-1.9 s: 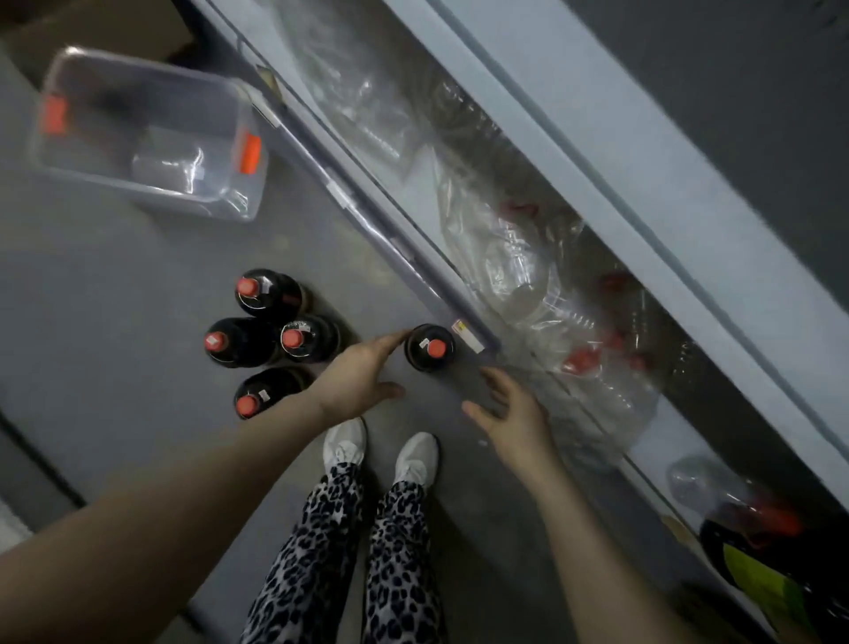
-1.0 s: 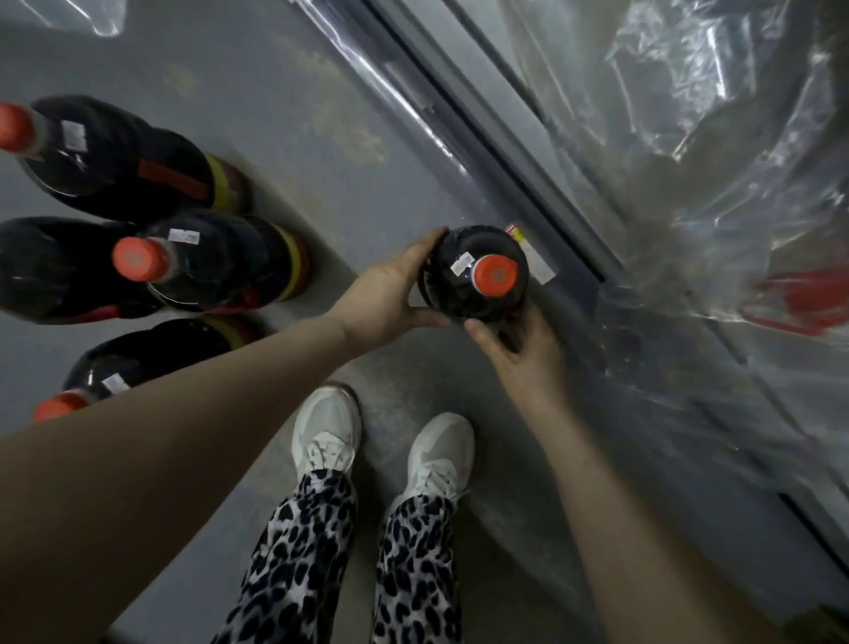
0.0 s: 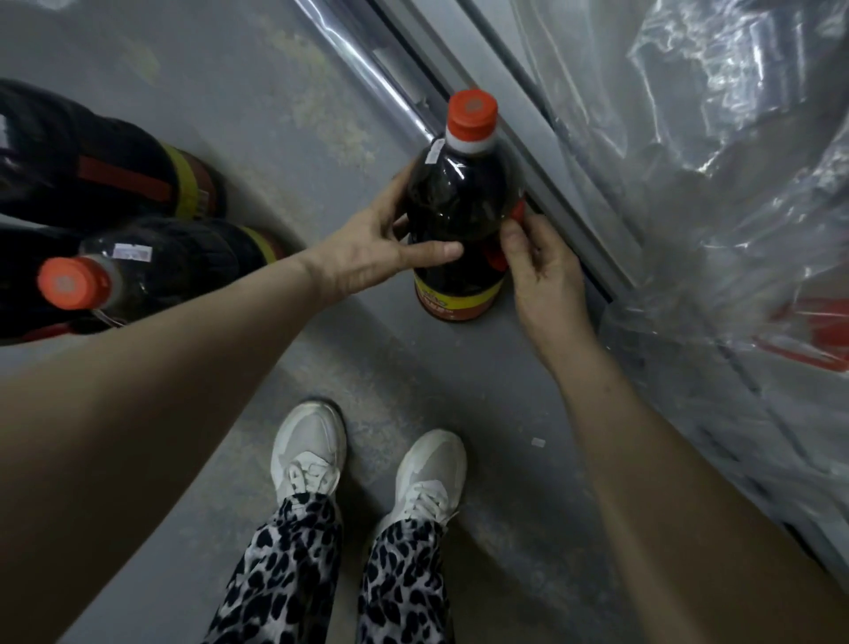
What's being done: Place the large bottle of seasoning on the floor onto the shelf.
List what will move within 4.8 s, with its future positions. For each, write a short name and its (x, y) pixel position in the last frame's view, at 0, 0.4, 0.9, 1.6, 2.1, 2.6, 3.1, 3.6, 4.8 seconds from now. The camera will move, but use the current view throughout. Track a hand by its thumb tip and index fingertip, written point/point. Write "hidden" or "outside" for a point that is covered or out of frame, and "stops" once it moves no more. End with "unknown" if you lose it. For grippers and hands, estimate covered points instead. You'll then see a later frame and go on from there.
large red-capped soy sauce bottle: (462, 215) (426, 303) hidden hidden hidden hidden hidden hidden hidden
left hand: (454, 254)/(435, 163) (433, 308)/(422, 229) unknown
right hand: (504, 226)/(492, 230) (495, 284)/(475, 308) (768, 346)/(640, 373) unknown

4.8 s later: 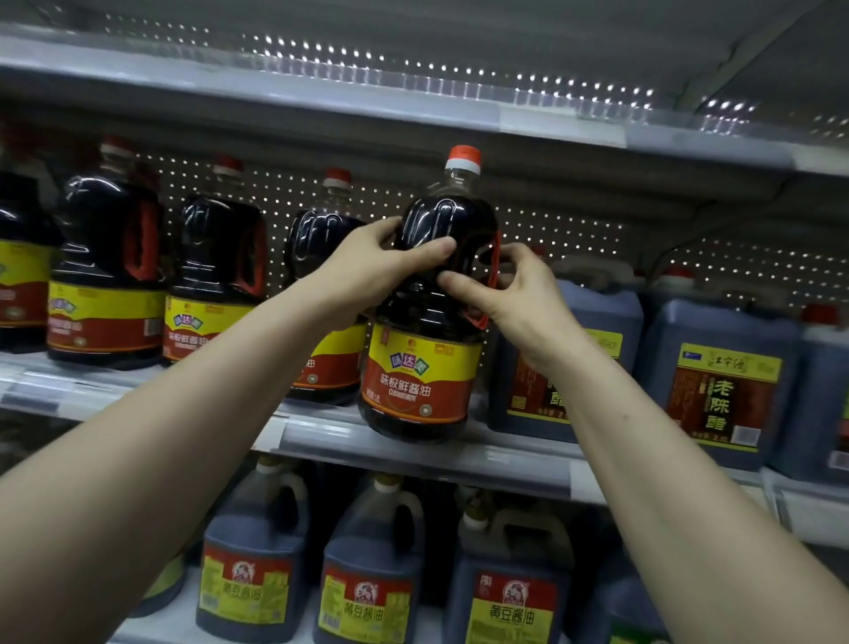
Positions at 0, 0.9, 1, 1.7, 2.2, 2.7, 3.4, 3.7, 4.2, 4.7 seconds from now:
large red-capped soy sauce bottle: (434, 303) (418, 311) (417, 309) (420, 307) (427, 306) (431, 307) (430, 308) (433, 310) (430, 376) hidden
left hand: (451, 241)/(438, 231) (424, 271)/(409, 246) (420, 282)/(406, 251) (412, 377)/(381, 286) (420, 386)/(385, 293) (421, 383)/(390, 295) (421, 384)/(386, 301) (417, 406)/(391, 341) outside/(264, 586) outside
right hand: (439, 275)/(476, 250) (425, 281)/(460, 262) (426, 280)/(459, 261) (407, 338)/(449, 291) (411, 348)/(463, 288) (416, 345)/(475, 287) (415, 346)/(479, 294) (414, 379)/(460, 322) (321, 643)/(362, 533) outside

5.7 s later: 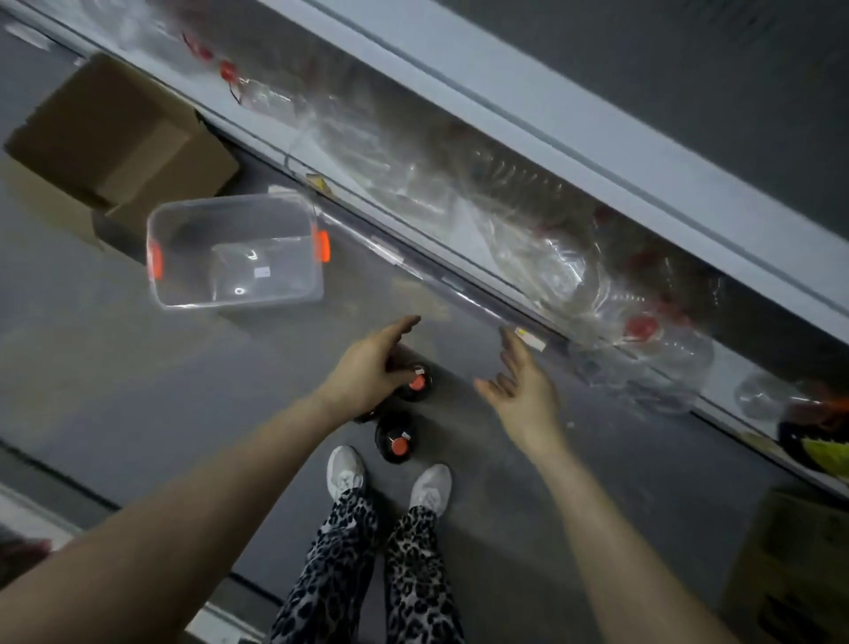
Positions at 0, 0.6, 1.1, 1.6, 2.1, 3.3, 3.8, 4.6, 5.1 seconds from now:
large red-capped soy sauce bottle: (414, 381) (414, 381) (419, 382) (434, 361) (446, 348) (493, 359) (538, 345) hidden hidden
left hand: (410, 376)/(414, 315) (400, 404)/(406, 359) (413, 398)/(414, 358) (439, 372)/(433, 338) (450, 358)/(441, 323) (495, 337)/(492, 316) (564, 307)/(563, 258) unknown
right hand: (475, 384)/(499, 330) (432, 411)/(449, 378) (415, 407)/(429, 390) (433, 377)/(440, 369) (450, 350)/(455, 341) (510, 345)/(513, 334) (581, 319)/(580, 300) unknown

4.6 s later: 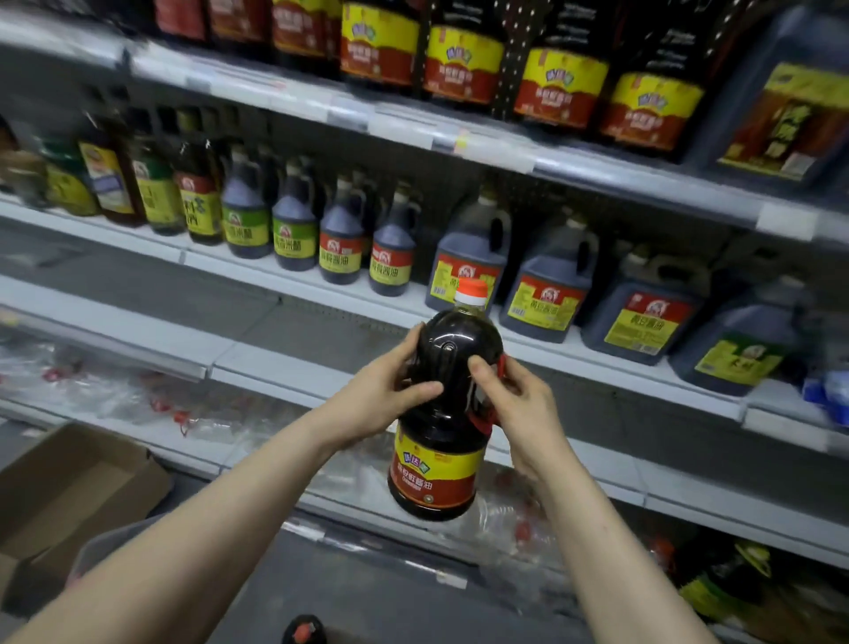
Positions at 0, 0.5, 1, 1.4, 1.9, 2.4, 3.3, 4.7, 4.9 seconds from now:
large red-capped soy sauce bottle: (447, 409) (488, 258) (530, 89) outside outside outside outside outside outside
left hand: (434, 387)/(433, 324) (474, 233)/(483, 143) (521, 53)/outside outside outside outside (464, 61)/outside (464, 59)/outside (463, 62)/outside
right hand: (470, 358)/(465, 351) (511, 200)/(511, 188) (566, 5)/(551, 16) outside outside outside (457, 16)/outside (459, 28)/(510, 8) (460, 30)/(510, 10)

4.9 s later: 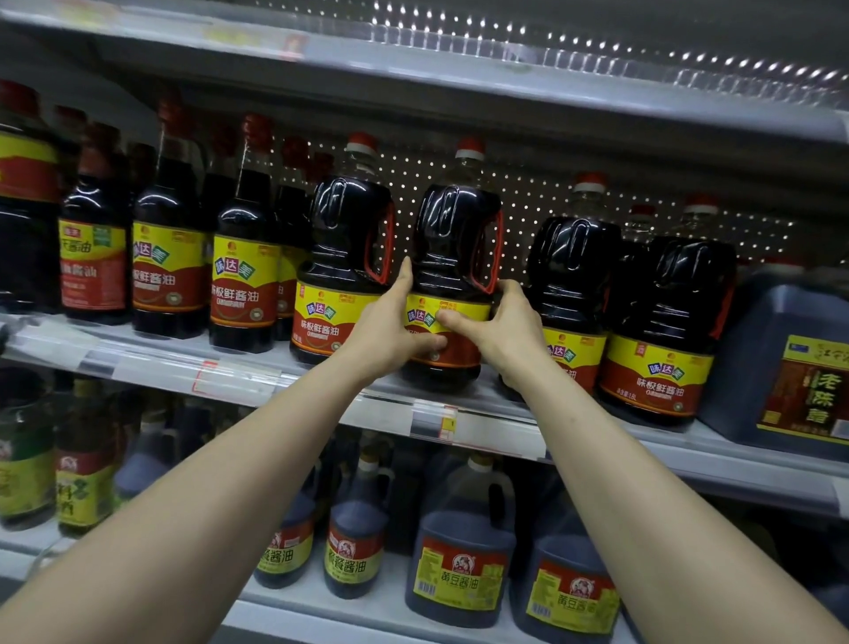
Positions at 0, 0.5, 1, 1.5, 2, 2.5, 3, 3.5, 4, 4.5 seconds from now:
large red-capped soy sauce bottle: (452, 270) (449, 277) (450, 278) (449, 276) (431, 278) (394, 294) (394, 294) hidden hidden hidden
left hand: (444, 340)/(406, 251) (439, 346)/(405, 260) (440, 343)/(407, 260) (440, 344)/(404, 262) (428, 370)/(405, 301) (415, 570)/(418, 469) outside outside outside outside
right hand: (437, 309)/(486, 281) (434, 317)/(484, 289) (436, 317)/(485, 287) (435, 317)/(478, 290) (441, 351)/(485, 308) (451, 571)/(511, 490) outside outside outside outside

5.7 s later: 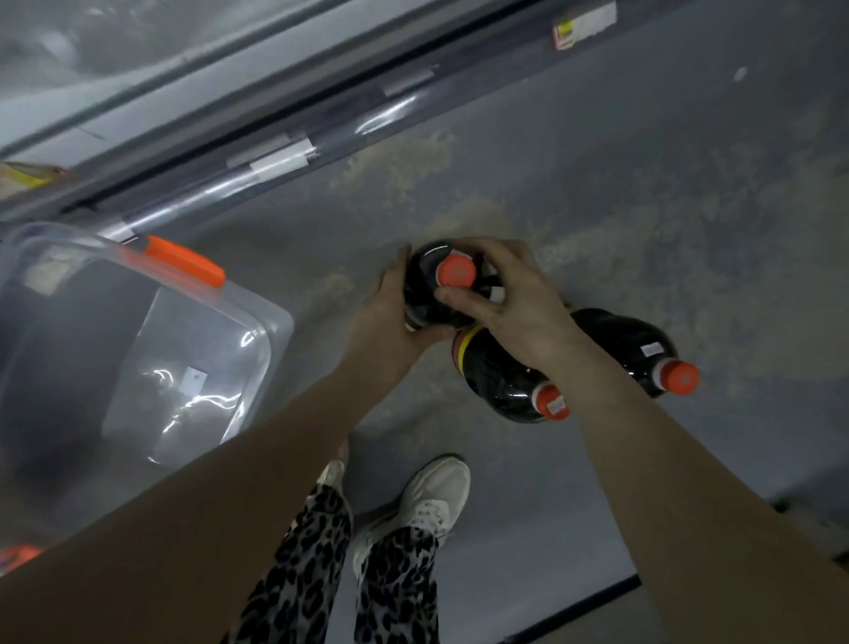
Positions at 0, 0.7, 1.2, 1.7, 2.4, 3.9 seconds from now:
large red-capped soy sauce bottle: (444, 284) (431, 229) (423, 219) (436, 238) hidden hidden
left hand: (454, 327)/(408, 246) (441, 256)/(396, 202) (434, 230)/(403, 191) (450, 210)/(414, 168) unknown
right hand: (437, 294)/(451, 246) (469, 173)/(440, 189) (440, 216)/(450, 187) (457, 213)/(478, 162) unknown

